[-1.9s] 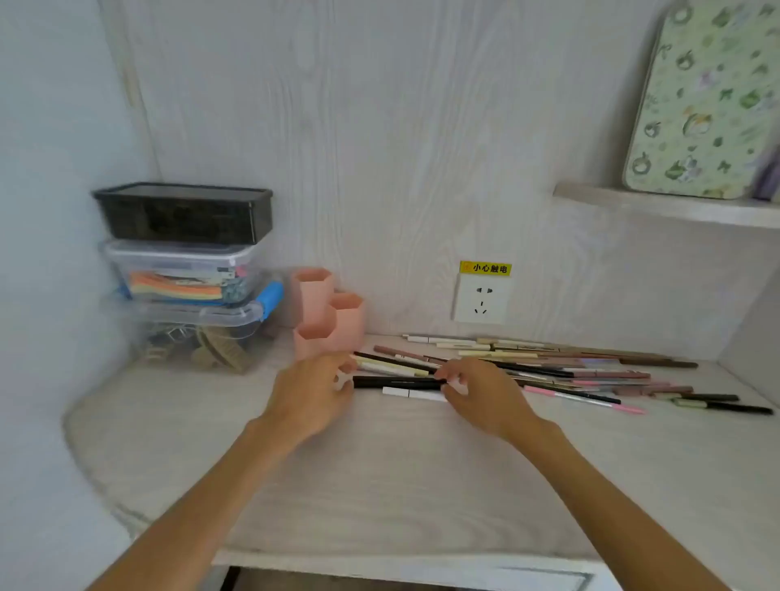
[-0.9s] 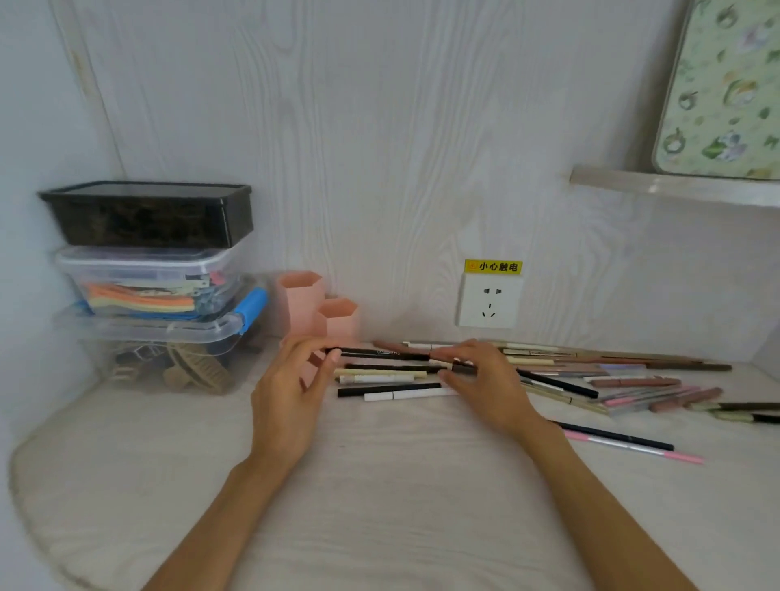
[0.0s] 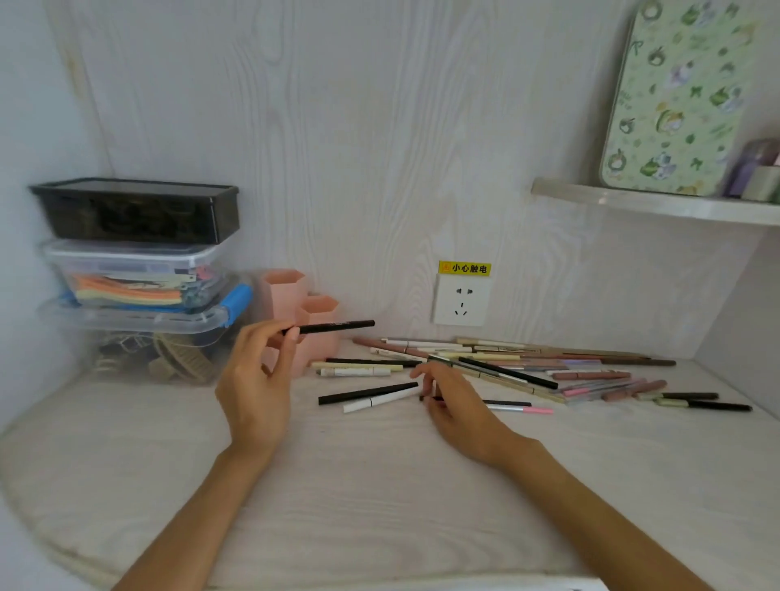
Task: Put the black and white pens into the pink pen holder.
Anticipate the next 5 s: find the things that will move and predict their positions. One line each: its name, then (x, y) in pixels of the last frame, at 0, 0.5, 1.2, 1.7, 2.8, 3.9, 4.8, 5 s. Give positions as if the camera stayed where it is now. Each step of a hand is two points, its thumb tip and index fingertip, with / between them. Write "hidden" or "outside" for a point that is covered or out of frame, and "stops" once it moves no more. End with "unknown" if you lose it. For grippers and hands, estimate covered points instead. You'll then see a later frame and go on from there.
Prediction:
pink pen holder: (299, 314) (299, 314) (298, 323) (343, 330) stops
black pen: (329, 327) (280, 256) (337, 305) stops
slim black pen: (487, 402) (473, 381) (434, 374) (427, 386) (338, 257) (340, 272) stops
thick black pen: (368, 392) (368, 392) (368, 392) (368, 392) (336, 399) (343, 393) (338, 298) (328, 297)
pink and silver pen: (514, 409) (514, 409) (514, 409) (514, 409) (514, 409) (375, 396) (362, 400) (369, 385)
left hand: (293, 334)/(290, 320) (265, 253)/(261, 241) (294, 349)/(271, 330) (333, 348)/(308, 314) (320, 408)/(287, 399) (323, 408)/(322, 400) (347, 293)/(349, 277) (337, 314)/(327, 301)
right hand: (426, 398)/(406, 378) (375, 375)/(366, 357) (417, 394)/(412, 372) (417, 394)/(411, 380) (343, 241)/(342, 225) (383, 394)/(376, 382) (379, 389)/(370, 381) (390, 379)/(384, 374)

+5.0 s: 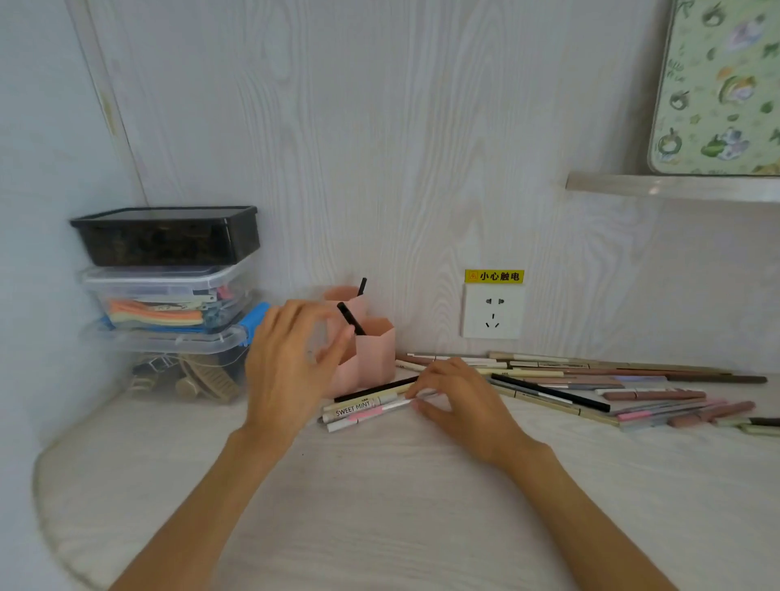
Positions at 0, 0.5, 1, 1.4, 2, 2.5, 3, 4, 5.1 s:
pink and silver pen: (390, 406) (456, 294) (365, 241) (361, 282) stops
white pen with lettering: (357, 408) (350, 405) (341, 405) (327, 420) (350, 401) (335, 271) (369, 327) stops
white pen: (353, 420) (353, 420) (353, 420) (353, 420) (353, 420) (390, 407) (394, 412) (368, 269) (352, 309)
cream pen: (384, 395) (384, 395) (384, 395) (384, 395) (384, 395) (384, 395) (384, 395) (337, 391) (289, 354)
black pen with white print: (377, 389) (377, 389) (377, 389) (377, 389) (400, 394) (393, 391) stops
left hand: (348, 331)/(339, 318) (337, 417)/(342, 399) (316, 412)/(311, 390) (301, 410)/(294, 391) (314, 396)/(310, 376) (317, 241)/(305, 222) (348, 352)/(344, 340) (296, 380)/(297, 367) (253, 341)/(247, 321)
right hand: (412, 399)/(406, 393) (446, 305)/(482, 248) (356, 251)/(384, 181) (366, 268)/(364, 249) (408, 411)/(405, 399) (408, 406)/(409, 398) (410, 414)/(405, 407) (410, 238)/(427, 238) (419, 394)/(413, 388)

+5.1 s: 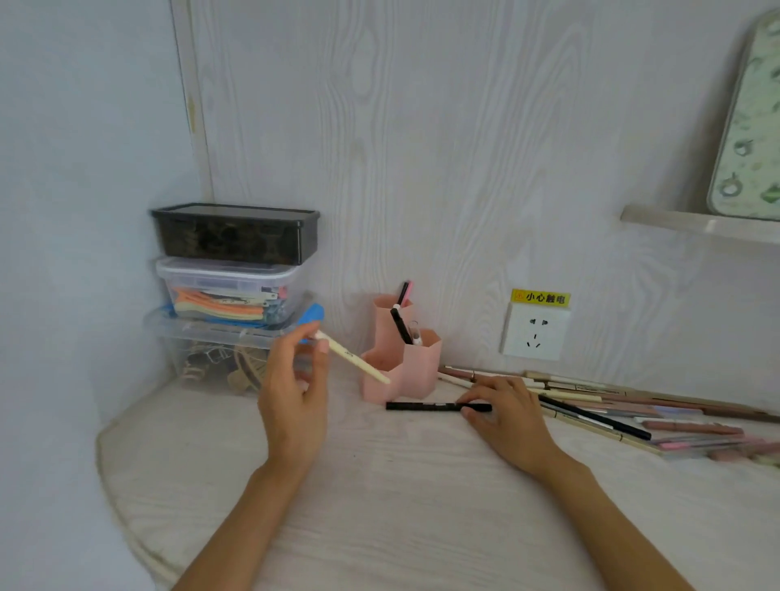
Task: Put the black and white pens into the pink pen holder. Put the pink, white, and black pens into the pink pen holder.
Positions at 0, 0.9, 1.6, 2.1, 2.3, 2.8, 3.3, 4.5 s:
cream pen: (351, 357) (384, 302) (384, 302) (384, 302) (384, 302) (384, 302) (384, 302) hidden
black pen with white print: (439, 406) (466, 385) (421, 321) (401, 318) stops
rose-brown pen: (463, 374) (463, 374) (463, 374) (463, 374) (473, 385) (453, 389) (431, 394) (361, 347)
white pen with gray cap: (457, 381) (457, 381) (457, 381) (480, 392) (489, 401) (511, 423) (484, 419) (484, 419)
slim beige pen: hidden hidden hidden (633, 436) (633, 436) (633, 436) hidden (560, 359)
left hand: (323, 342)/(319, 322) (368, 325)/(348, 290) (382, 381)/(361, 357) (450, 397)/(470, 381) (459, 401)/(483, 373) (476, 414)/(501, 410) (448, 400)/(461, 391) (444, 400)/(456, 393)
right hand: (462, 407)/(455, 401) (489, 364)/(492, 343) (432, 303)/(422, 288) (503, 400)/(495, 383) (511, 407)/(502, 392) (569, 390)/(550, 386) (526, 420)/(519, 416) (556, 339)/(555, 327)

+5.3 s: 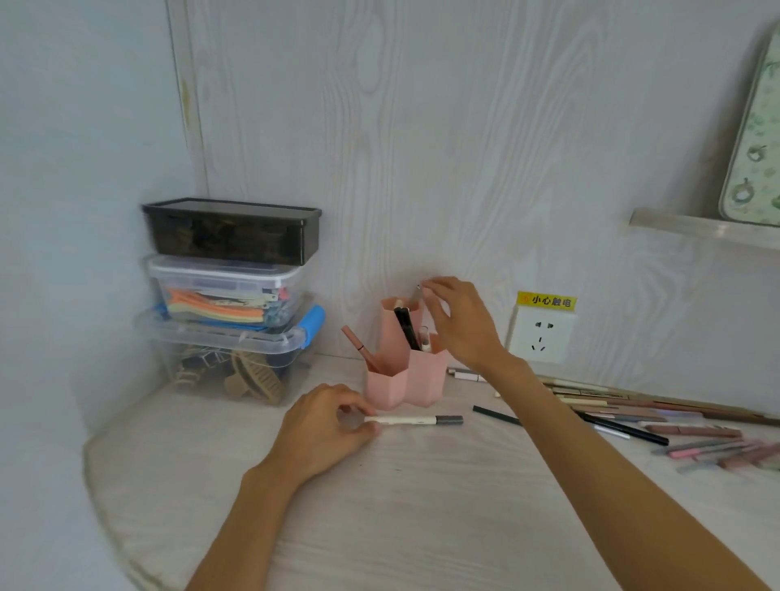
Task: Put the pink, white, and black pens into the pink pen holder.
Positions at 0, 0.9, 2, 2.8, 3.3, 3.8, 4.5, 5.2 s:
white pen with gray cap: (412, 419) (386, 344) (392, 353) stops
dark green pencil: (497, 416) (522, 420) (453, 273) (442, 304) stops
gray pen: hidden hidden hidden hidden (469, 419) (416, 423) (436, 429) (398, 262)
white pen with ring: (467, 375) (467, 375) (467, 375) (464, 394) (476, 424) (433, 427) (440, 445) (502, 401)
left hand: (381, 422)/(380, 417) (374, 336)/(354, 313) (414, 391)/(366, 353) (456, 410)/(450, 411) (463, 425)/(458, 421) (403, 428)/(388, 411) (384, 427)/(390, 417) (382, 228)/(375, 210)
right hand: (427, 295)/(419, 286) (498, 414)/(489, 406) (466, 257)/(473, 231) (489, 397)/(478, 382) (526, 430)/(504, 406) (508, 379)/(507, 382) (467, 445)/(473, 432) (515, 379)/(509, 381)

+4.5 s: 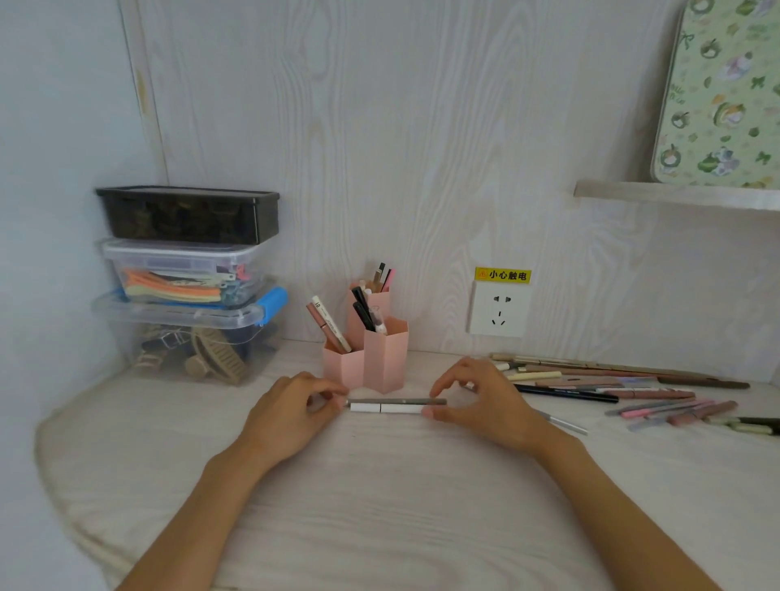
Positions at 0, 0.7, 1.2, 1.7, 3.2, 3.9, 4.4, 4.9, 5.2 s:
gray pen: (397, 401) (343, 230) (368, 303) hidden hidden hidden hidden hidden hidden
white pen with ring: (392, 408) (452, 364) (456, 350) (477, 302) (361, 329) stops
slim silver pen: (558, 422) (558, 422) (558, 422) (558, 422) (498, 388) (443, 372) (349, 302) (397, 282) hidden
glossy black pen: (567, 394) (567, 394) (567, 394) (567, 394) (553, 389) (495, 387) (473, 382) (472, 381) (477, 362)
left hand: (343, 399)/(351, 390) (320, 191)/(315, 177) (331, 348)/(310, 323) (391, 380)/(368, 371) (447, 383)/(467, 364) (397, 346)/(407, 338) (307, 278)/(298, 265) (384, 274)/(383, 263) (443, 321)/(447, 314)
right hand: (421, 409)/(428, 398) (469, 346)/(463, 348) (480, 330)/(489, 315) (508, 287)/(532, 282) (517, 395)/(506, 378) (496, 385)/(481, 375) (462, 378)/(451, 369) (461, 377)/(451, 369) (473, 363)/(467, 352)

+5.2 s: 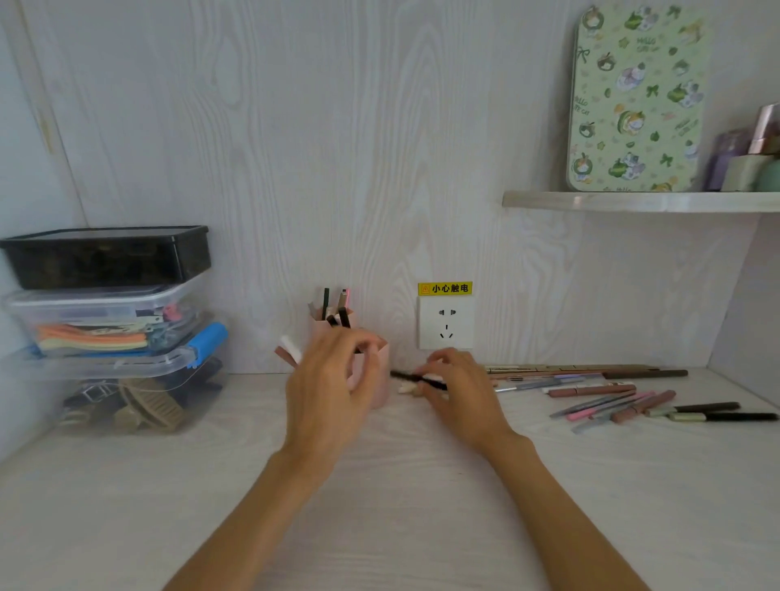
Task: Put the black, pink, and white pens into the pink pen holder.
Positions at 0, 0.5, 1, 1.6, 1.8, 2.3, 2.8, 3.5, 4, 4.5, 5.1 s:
glossy black pen: (424, 380) (487, 354) (446, 316) (354, 297) (340, 326) stops
peach pen: hidden (458, 396) (340, 423) (336, 423) (339, 421) (334, 405) (249, 299) (312, 359) (310, 353) stops
pale yellow pen: (446, 387) (446, 387) (446, 387) (446, 387) (446, 387) (431, 387) (422, 398) (409, 402) (410, 410) (380, 425) (433, 290)
ivory pen with gray cap: (433, 381) (433, 381) (433, 381) (433, 381) (433, 381) (433, 381) (404, 398) (398, 400) (398, 410) (344, 430) (331, 424)
left hand: (373, 348)/(378, 340) (420, 392)/(432, 382) (294, 422)/(301, 410) (287, 411)/(282, 405) (296, 412)/(289, 405) (290, 389)/(294, 380) (186, 279)/(182, 264) (298, 333)/(295, 327) (397, 411)/(393, 395) (344, 449)/(343, 430) (299, 429)/(300, 427)
right hand: (420, 381)/(414, 370) (502, 349)/(522, 336) (465, 306)/(500, 288) (357, 289)/(365, 259) (340, 303)/(331, 309) (429, 395)/(424, 374) (425, 396)/(407, 386) (428, 403)/(410, 379) (437, 387)/(412, 372) (416, 418)/(408, 411) (453, 275)/(450, 265)

